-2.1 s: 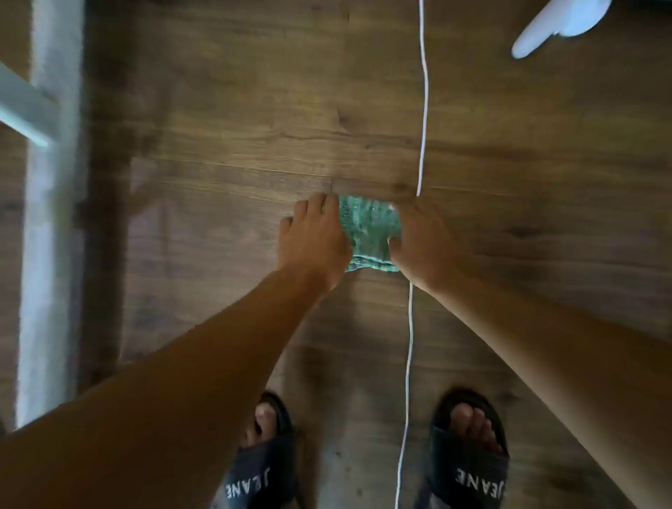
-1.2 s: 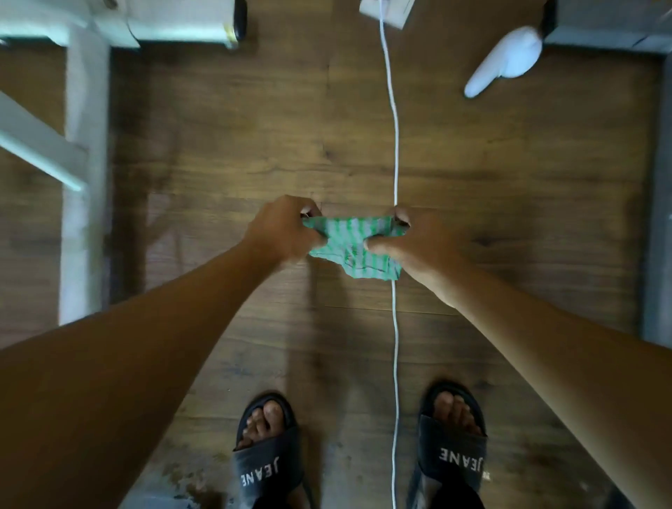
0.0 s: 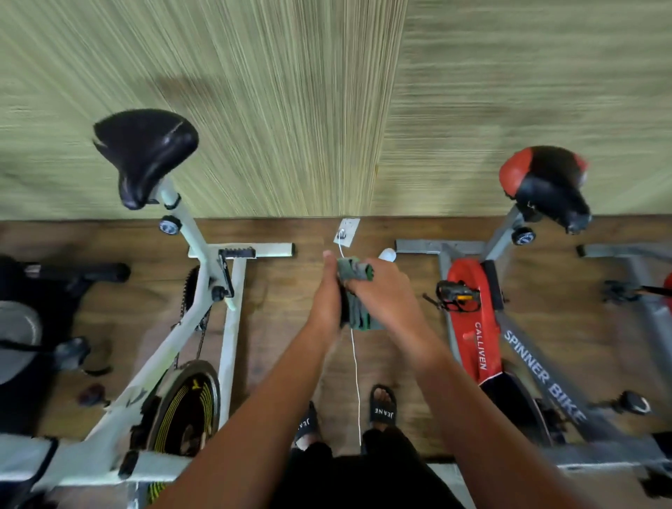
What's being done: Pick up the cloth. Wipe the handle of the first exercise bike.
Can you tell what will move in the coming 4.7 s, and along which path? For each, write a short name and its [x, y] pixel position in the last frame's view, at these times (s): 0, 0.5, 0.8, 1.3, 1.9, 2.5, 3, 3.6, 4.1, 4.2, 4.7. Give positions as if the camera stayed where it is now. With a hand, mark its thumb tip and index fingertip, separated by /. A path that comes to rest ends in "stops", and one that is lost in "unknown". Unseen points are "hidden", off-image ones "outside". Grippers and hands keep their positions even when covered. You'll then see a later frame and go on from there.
green striped cloth: [357, 294] [340, 301] [324, 298] [290, 294] [195, 248] outside outside hidden hidden hidden hidden
left hand: [328, 253]/[373, 270] [297, 259]/[350, 271] [286, 252]/[338, 262] [283, 257]/[306, 262] [182, 216]/[197, 221] outside unknown
right hand: [349, 280]/[344, 278] [329, 280]/[323, 277] [322, 292]/[315, 271] [293, 278]/[298, 254] [176, 208]/[167, 225] outside unknown

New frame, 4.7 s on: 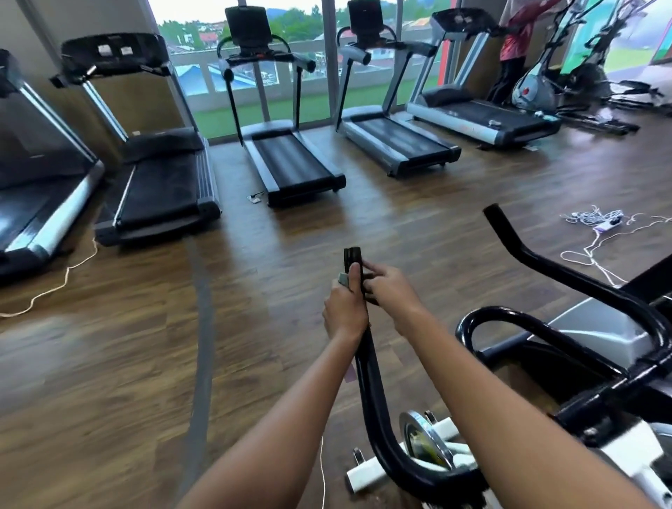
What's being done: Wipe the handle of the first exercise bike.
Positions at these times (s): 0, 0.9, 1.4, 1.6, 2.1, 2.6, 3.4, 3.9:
green striped cloth: [343, 282] [387, 449] [413, 484] [405, 471] [422, 478] [369, 445] [350, 301] [345, 264]
left hand: [355, 264]/[355, 290] [352, 399]/[364, 423] [380, 469]/[401, 467] [353, 417]/[374, 430] [382, 461]/[404, 456] [369, 361]/[364, 394] [367, 278]/[358, 313] [360, 252]/[346, 274]
right hand: [365, 290]/[356, 265] [466, 392]/[462, 350] [458, 380]/[458, 346] [454, 384]/[459, 348] [455, 380]/[455, 358] [455, 381]/[476, 338] [430, 337]/[444, 309] [429, 338]/[439, 320]

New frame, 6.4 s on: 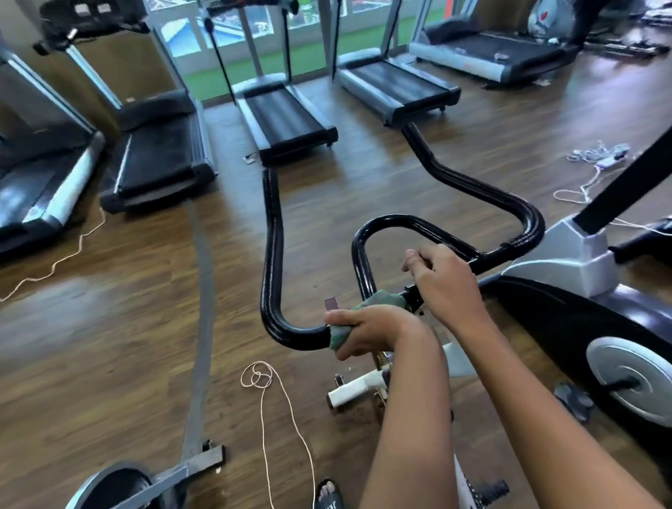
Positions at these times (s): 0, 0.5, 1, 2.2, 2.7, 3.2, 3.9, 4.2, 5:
green striped cloth: hidden hidden [411, 350] [301, 230] [263, 184] [256, 180] [266, 234] [268, 244] [268, 286]
right hand: [410, 253]/[404, 269] [407, 252]/[404, 276] [403, 254]/[401, 253] [297, 222]/[298, 215] [249, 197]/[271, 165] [250, 186]/[264, 157] [265, 243]/[277, 207] [269, 252]/[281, 216] [254, 289]/[284, 272]

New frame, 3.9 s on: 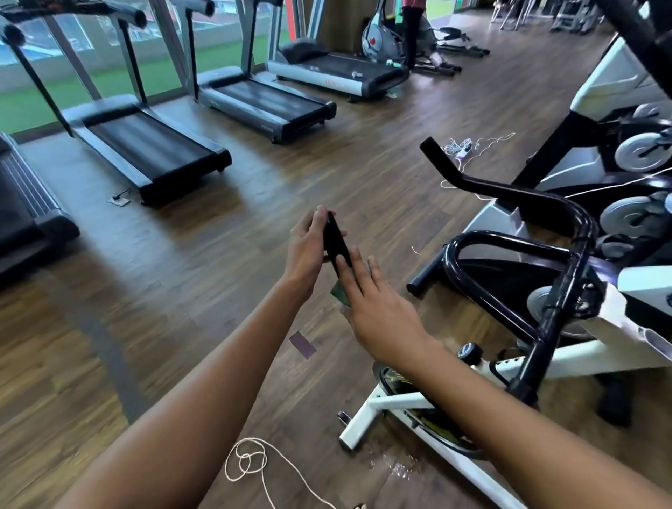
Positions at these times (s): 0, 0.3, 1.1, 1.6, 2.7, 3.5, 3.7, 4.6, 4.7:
green striped cloth: [342, 293] [351, 304] [407, 359] [515, 358] [537, 359] [529, 331] [533, 339] [469, 375] [453, 371]
left hand: [321, 208]/[337, 218] [338, 209]/[337, 218] [342, 227]/[347, 245] [340, 228]/[344, 245] [341, 231]/[343, 242] [341, 230]/[344, 244] stops
right hand: [344, 304]/[347, 256] [355, 314]/[359, 266] [401, 372]/[408, 333] [518, 344]/[497, 331] [518, 363]/[520, 320] [514, 332]/[520, 295] [500, 346]/[523, 300] [450, 377]/[472, 389] [440, 366]/[456, 376]

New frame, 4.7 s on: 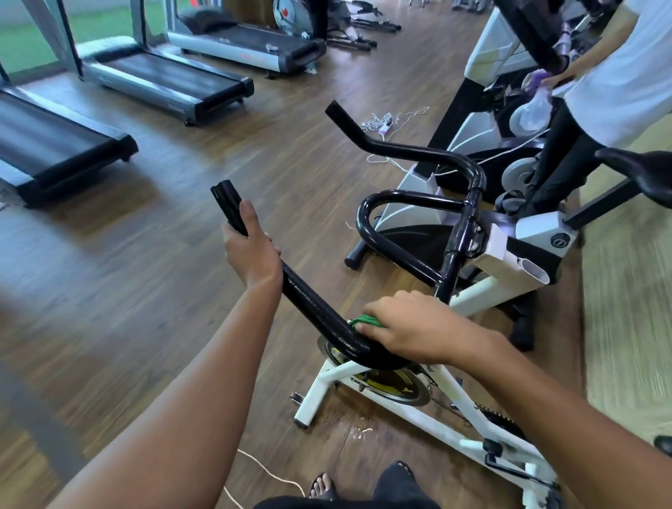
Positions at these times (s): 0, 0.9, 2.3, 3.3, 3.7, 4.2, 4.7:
green striped cloth: [366, 322] [296, 271] [234, 199] [283, 266] [337, 293] [269, 226] [200, 272]
left hand: [243, 200]/[254, 217] [215, 154]/[232, 165] [222, 169]/[242, 179] [224, 177]/[242, 173] [206, 179]/[218, 185] [224, 192]/[234, 206] [188, 239]/[216, 232]
right hand: [353, 320]/[371, 327] [277, 270]/[275, 261] [236, 210]/[229, 175] [288, 277]/[275, 261] [315, 282]/[302, 265] [257, 211]/[235, 205] [190, 244]/[197, 232]

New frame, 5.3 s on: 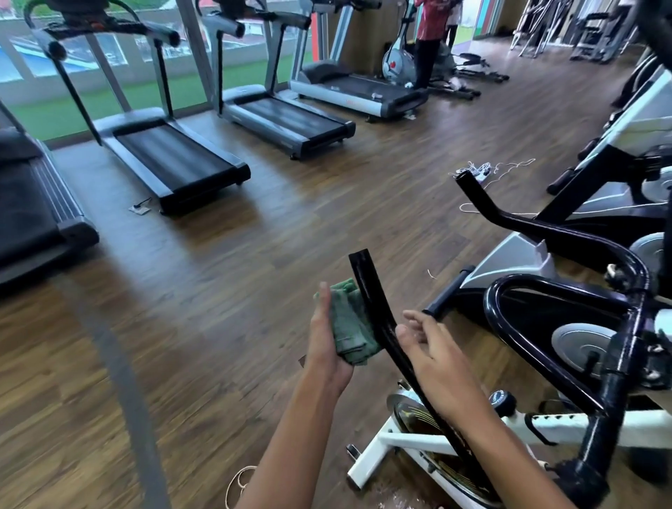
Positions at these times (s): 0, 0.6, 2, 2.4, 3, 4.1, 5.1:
green striped cloth: [352, 321] [373, 293] [499, 466] [490, 481] [475, 506] outside [595, 391]
left hand: [333, 282]/[367, 292] [343, 260]/[392, 281] [439, 467]/[489, 447] unknown
right hand: [397, 326]/[396, 312] [410, 324]/[402, 319] [556, 337]/[535, 342] [541, 347]/[526, 336] [536, 349]/[523, 333] outside [584, 417]/[595, 358]

